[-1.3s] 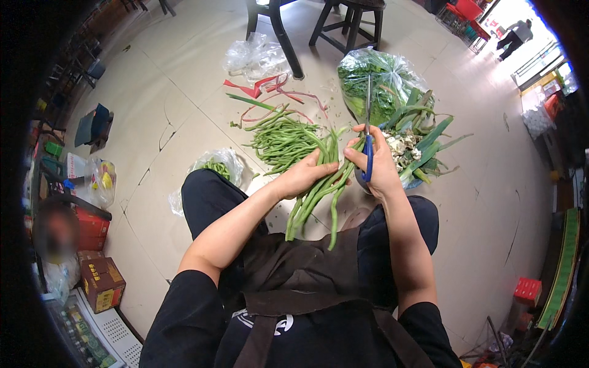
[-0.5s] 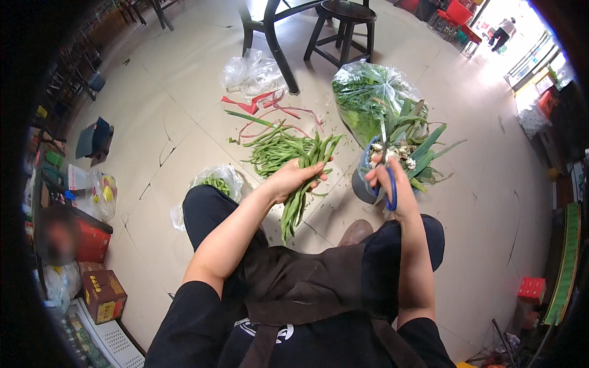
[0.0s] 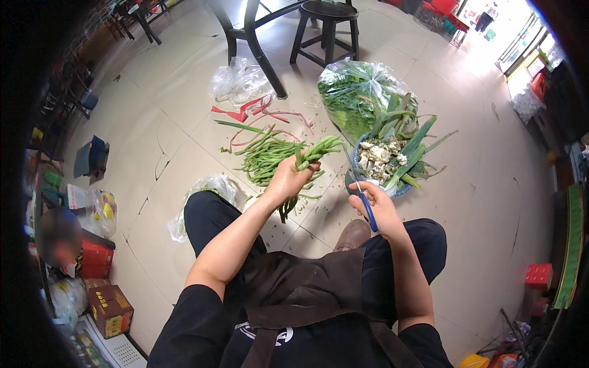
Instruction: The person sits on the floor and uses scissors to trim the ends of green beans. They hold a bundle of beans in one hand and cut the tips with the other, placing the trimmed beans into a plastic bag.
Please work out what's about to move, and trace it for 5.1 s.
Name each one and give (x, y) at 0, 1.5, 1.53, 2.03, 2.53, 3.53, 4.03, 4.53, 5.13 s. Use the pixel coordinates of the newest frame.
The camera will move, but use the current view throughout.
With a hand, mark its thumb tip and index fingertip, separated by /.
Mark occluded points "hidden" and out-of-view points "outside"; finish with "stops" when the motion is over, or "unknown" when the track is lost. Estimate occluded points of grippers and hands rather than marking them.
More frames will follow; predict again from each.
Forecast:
blue-handled scissors: (360, 190) (379, 192) (379, 192) (372, 199) (382, 196) (365, 199) (358, 199) stops
bunch of green beans: (299, 170) (316, 167) (316, 166) (310, 167) (310, 174) (310, 178) (312, 185) (306, 181) (309, 175)
left hand: (316, 166)/(317, 159) (317, 170)/(339, 150) (316, 170)/(338, 149) (307, 165)/(332, 145) (330, 168)/(330, 170) (329, 178)/(325, 176) (333, 178)/(331, 183) (324, 175)/(322, 176) (317, 171)/(325, 157)
right hand: (350, 198)/(350, 190) (370, 200)/(368, 203) (371, 201)/(368, 203) (373, 203)/(361, 209) (369, 199)/(370, 198) (356, 205)/(369, 197) (351, 208)/(364, 197) (348, 209)/(361, 194) (344, 211)/(352, 206)

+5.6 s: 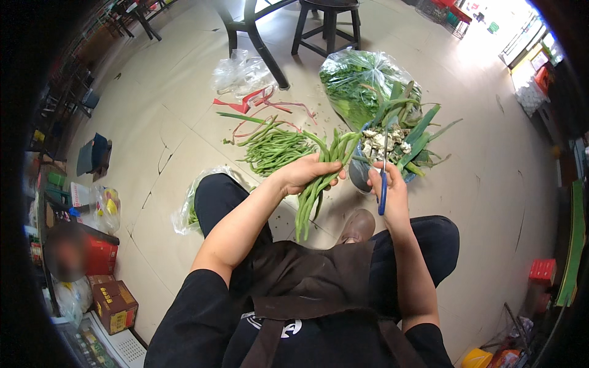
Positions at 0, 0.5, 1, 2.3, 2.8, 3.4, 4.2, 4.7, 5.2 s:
blue-handled scissors: (384, 169) (382, 156) (379, 154) (337, 177) (344, 173) (357, 166) (342, 173) stops
bunch of green beans: (323, 173) (334, 189) (293, 139) (290, 126) (286, 123) (283, 125) (277, 125) (280, 127) (282, 129)
left hand: (339, 162)/(344, 168) (346, 179)/(357, 178) (278, 125)/(287, 123) (271, 120)/(284, 114) (266, 116)/(281, 107) (264, 111)/(282, 102) (255, 106)/(272, 99) (262, 107)/(279, 103) (265, 108)/(286, 104)
right hand: (370, 170)/(372, 168) (365, 162)/(371, 153) (363, 155)/(365, 150) (324, 178)/(327, 177) (333, 170)/(330, 175) (343, 164)/(341, 167) (330, 178)/(332, 179) (330, 181)/(338, 179) (328, 180)/(337, 174)

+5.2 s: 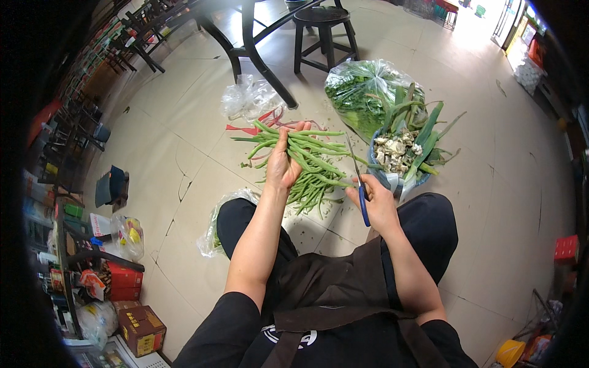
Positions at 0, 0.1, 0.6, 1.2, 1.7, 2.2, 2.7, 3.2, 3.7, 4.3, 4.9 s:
blue-handled scissors: (360, 182) (359, 182) (395, 173) hidden hidden hidden outside (332, 146) (230, 225) (340, 203) (357, 197)
bunch of green beans: (298, 146) (299, 146) (299, 147) (295, 143) (297, 139) (295, 141) (294, 139) (304, 148) (296, 146) (285, 142) (296, 141)
left hand: (280, 129)/(299, 122) (281, 130)/(298, 123) (281, 130)/(294, 123) (275, 132)/(291, 124) (275, 131)/(291, 124) (274, 132)/(289, 125) (274, 132)/(289, 124) (291, 137)/(308, 129) (289, 134)/(305, 125) (265, 137)/(279, 125) (277, 132)/(292, 120)
right hand: (348, 190)/(356, 184) (349, 190)/(358, 184) (383, 172)/(379, 168) unknown

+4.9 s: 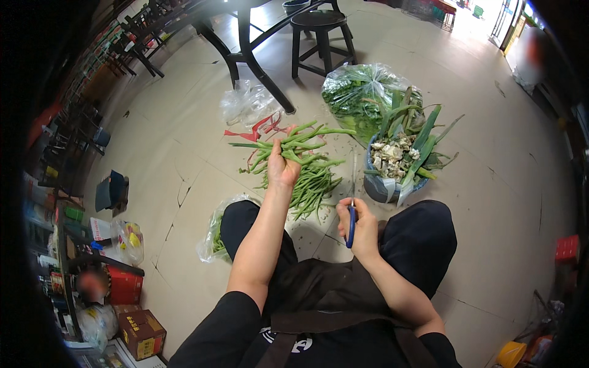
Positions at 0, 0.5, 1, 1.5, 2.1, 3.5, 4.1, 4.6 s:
blue-handled scissors: (352, 204) (344, 197) (350, 194) (358, 199) (354, 199) (386, 174) (326, 155) (335, 142)
bunch of green beans: (292, 147) (297, 151) (299, 152) (294, 151) (289, 151) (296, 167) (324, 214) (331, 211)
left hand: (273, 138)/(287, 126) (278, 142)/(296, 131) (281, 138)/(299, 129) (284, 142)/(295, 132) (282, 145)/(291, 135) (293, 148)/(298, 140) (335, 196)/(345, 199) (340, 216)/(341, 200)
right hand: (338, 206)/(341, 204) (330, 206)/(340, 199) (338, 200)/(342, 198) (344, 205)/(350, 197) (336, 209)/(346, 194) (370, 173)/(375, 167) (310, 172)/(312, 149) (322, 159)/(324, 137)

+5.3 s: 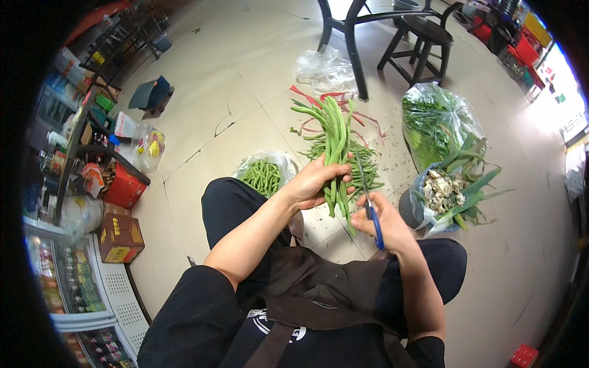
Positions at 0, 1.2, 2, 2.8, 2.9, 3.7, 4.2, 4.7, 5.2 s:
blue-handled scissors: (368, 201) (294, 199) (271, 193) (288, 197) (291, 195) (304, 169) (404, 184) (408, 187) (439, 175)
bunch of green beans: (335, 158) (226, 181) (253, 193) (248, 199) (251, 197) hidden hidden hidden hidden
bunch of green beans: hidden hidden hidden hidden hidden hidden (335, 167) (334, 171) (338, 127)
left hand: (347, 166)/(352, 156) (233, 190)/(235, 183) (257, 200)/(258, 200) (250, 189)/(252, 190) (246, 187)/(247, 190) (231, 192)/(221, 185) (337, 179)/(343, 159) (337, 178)/(343, 168) (349, 129)/(347, 128)
right hand: (351, 220)/(359, 204) (288, 203)/(290, 206) (266, 193)/(270, 201) (281, 201)/(288, 204) (285, 199)/(292, 200) (300, 177)/(307, 170) (390, 194)/(395, 190) (396, 194)/(397, 190) (424, 186)/(428, 178)

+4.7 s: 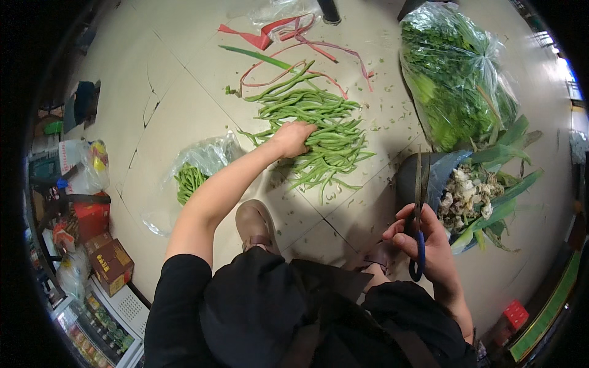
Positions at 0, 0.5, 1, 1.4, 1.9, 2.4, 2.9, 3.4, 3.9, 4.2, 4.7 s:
blue-handled scissors: (418, 218) (476, 233) (521, 305) (365, 262) (348, 258) (329, 284) (336, 313) (448, 267) (483, 270) (463, 265) (450, 247)
bunch of green beans: (300, 138) (282, 100) (175, 114) (312, 340) (301, 327) (307, 344) (310, 354) (315, 338) (352, 284) (359, 296) (359, 287)
left hand: (306, 148)/(312, 131) (304, 103)/(300, 97) (155, 26)/(198, 20) (318, 348)/(345, 330) (320, 345)/(339, 341) (310, 352)/(338, 342) (320, 355)/(340, 341) (331, 349)/(350, 328) (374, 293)/(377, 285) (362, 295)/(369, 290) (380, 275)/(386, 270)
right hand: (395, 237)/(398, 216) (446, 255)/(457, 228) (500, 314)/(508, 285) (362, 264)/(339, 253) (332, 268)/(318, 255) (318, 297)/(298, 280) (332, 324)/(310, 310) (438, 268)/(427, 249) (456, 281)/(469, 252) (428, 280)/(456, 243) (425, 267)/(456, 238)

